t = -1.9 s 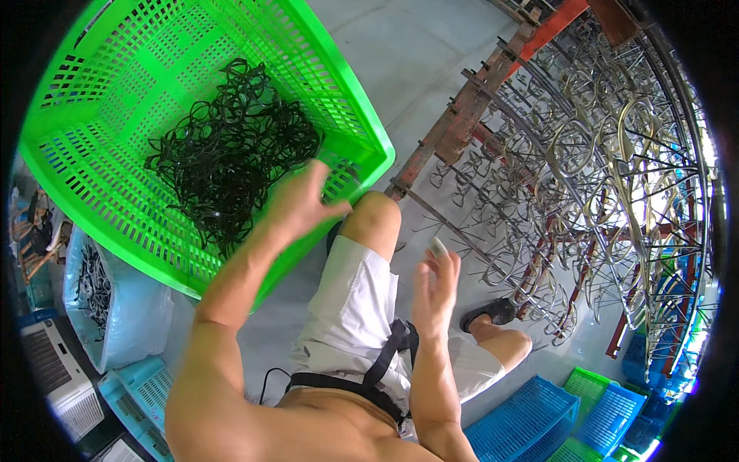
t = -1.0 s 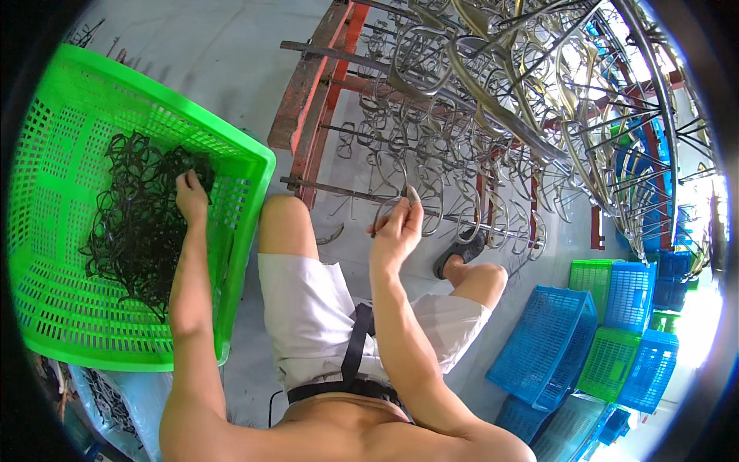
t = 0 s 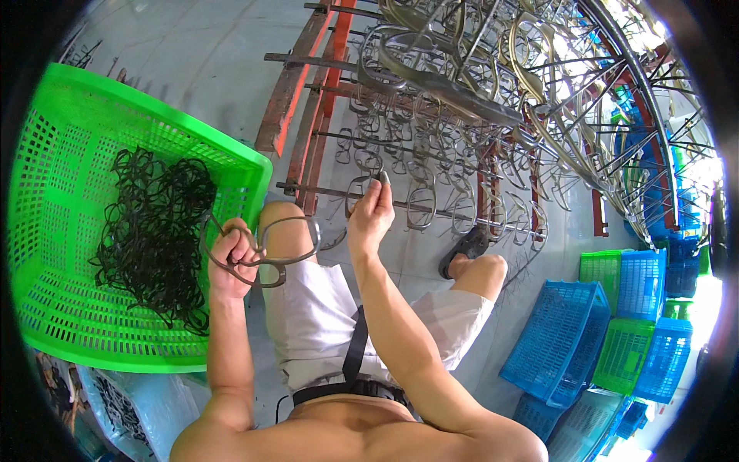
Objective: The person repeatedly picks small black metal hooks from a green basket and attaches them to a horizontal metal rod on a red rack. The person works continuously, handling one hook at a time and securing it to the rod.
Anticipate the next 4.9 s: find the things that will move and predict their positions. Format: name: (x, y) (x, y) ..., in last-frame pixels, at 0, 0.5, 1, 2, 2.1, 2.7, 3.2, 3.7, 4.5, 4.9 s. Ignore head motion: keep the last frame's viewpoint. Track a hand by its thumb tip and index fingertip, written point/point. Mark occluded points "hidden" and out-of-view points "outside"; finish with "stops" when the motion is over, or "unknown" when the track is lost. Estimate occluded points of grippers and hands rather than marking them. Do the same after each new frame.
dark eyeglass frame: (263, 240) (284, 245) (298, 259) (468, 264) (530, 266) (523, 227) (523, 225) (524, 228) (531, 226) (531, 226)
dark eyeglass frame: (245, 261) (256, 261) (268, 269) (394, 291) (402, 283) (428, 290) (431, 288) (462, 281) (508, 251) (510, 239)
left hand: (230, 233)/(240, 227) (236, 239)/(253, 235) (252, 236)/(272, 237) (400, 291)/(403, 287) (400, 285)/(407, 289) (426, 301)/(428, 290) (429, 293)/(432, 284) (459, 287)/(459, 277) (519, 256)/(512, 247) (512, 234)/(507, 225)
right hand: (377, 184)/(367, 190) (383, 185)/(375, 191) (379, 181)/(371, 193) (467, 277)/(459, 270) (530, 273)/(526, 268) (532, 230)/(528, 226) (528, 228)/(524, 222) (532, 228)/(528, 221) (548, 252)/(541, 245) (531, 238)/(528, 233)

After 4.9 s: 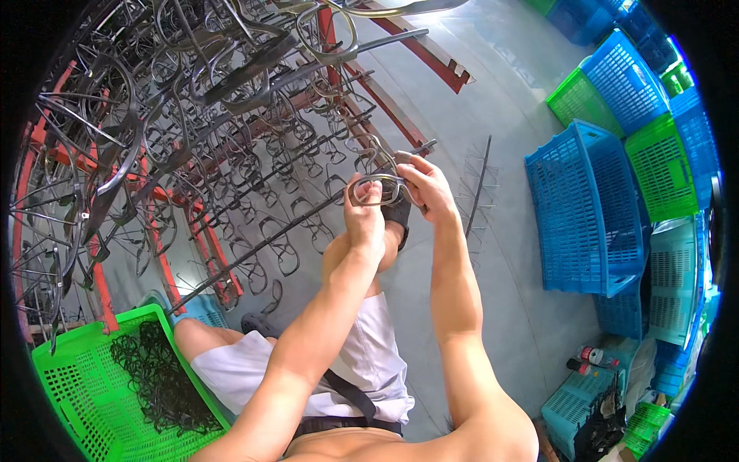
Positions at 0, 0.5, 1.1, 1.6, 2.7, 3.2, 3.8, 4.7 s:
dark eyeglass frame: (379, 191) (373, 191) (371, 190) (364, 193) (345, 186) (337, 187) (339, 187) hidden
left hand: (376, 183)/(368, 177) (379, 182)/(377, 178) (377, 181)/(374, 177) (370, 182)/(374, 180) (168, 315)/(161, 312) (178, 303)/(184, 298) (182, 297)/(187, 290) (169, 325)/(169, 319)
right hand: (402, 168)/(399, 164) (396, 172)/(391, 172) (395, 170)/(389, 171) (389, 176)/(382, 174) (358, 180)/(351, 181) (342, 184)/(339, 178) (343, 181)/(344, 175) (358, 168)/(352, 164)

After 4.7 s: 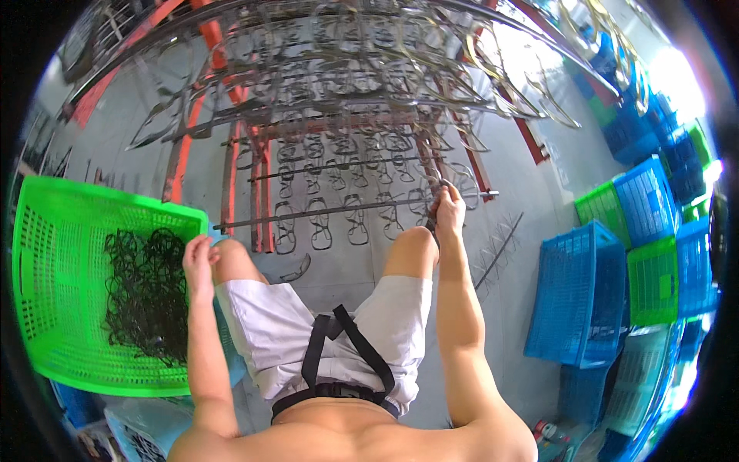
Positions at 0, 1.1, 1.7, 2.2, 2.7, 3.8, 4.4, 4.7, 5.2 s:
dark eyeglass frame: hidden hidden hidden hidden hidden (184, 289) (243, 278) (243, 278) (276, 270)
dark eyeglass frame: hidden hidden hidden hidden hidden (202, 289) (198, 274) (213, 279) (224, 271)
long metal rod with prongs: (356, 208) (367, 207) (374, 200) (378, 209) (356, 211) stops
left hand: (204, 240)/(204, 236) (190, 276)/(185, 279) (191, 277)/(187, 276) (191, 260)/(182, 262) (158, 257)/(155, 261) (219, 285)/(211, 263) (216, 273)/(208, 248) (238, 281)/(234, 264) (240, 267)/(240, 254)
right hand: (443, 187)/(438, 182) (446, 180)/(449, 178) (460, 183)/(469, 181) (453, 191)/(465, 181) (416, 201)/(428, 178) (407, 202)/(406, 197) (406, 188)/(400, 185) (400, 186)/(393, 187) (395, 187)/(393, 189)

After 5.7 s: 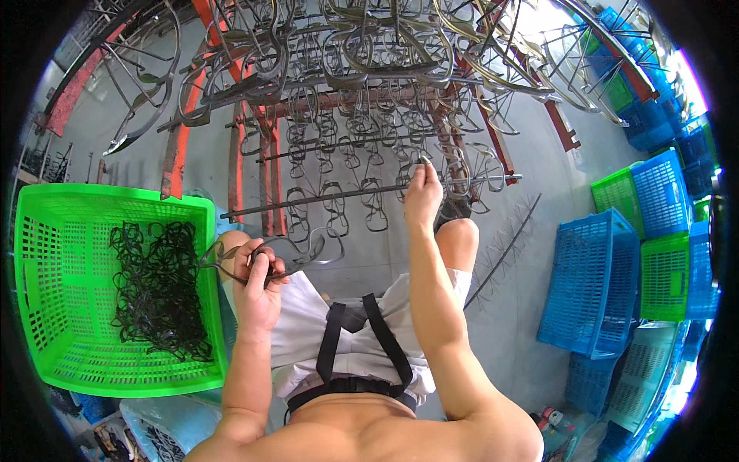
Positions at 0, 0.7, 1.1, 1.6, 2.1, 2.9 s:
dark eyeglass frame: (294, 256) (303, 258) (315, 256) (345, 227) (376, 190) (361, 186)
dark eyeglass frame: (237, 261) (250, 263) (260, 261) (266, 267) (296, 254) (294, 255)
left hand: (262, 258)/(258, 241) (280, 263)/(273, 243) (290, 261)/(285, 239) (333, 276)/(319, 255) (323, 283)/(308, 282) (293, 273)/(296, 274)
right hand: (422, 167)/(418, 166) (426, 175)/(418, 174) (420, 172)/(424, 167) (359, 239)/(352, 227) (388, 176)/(382, 174) (368, 177)/(359, 186)

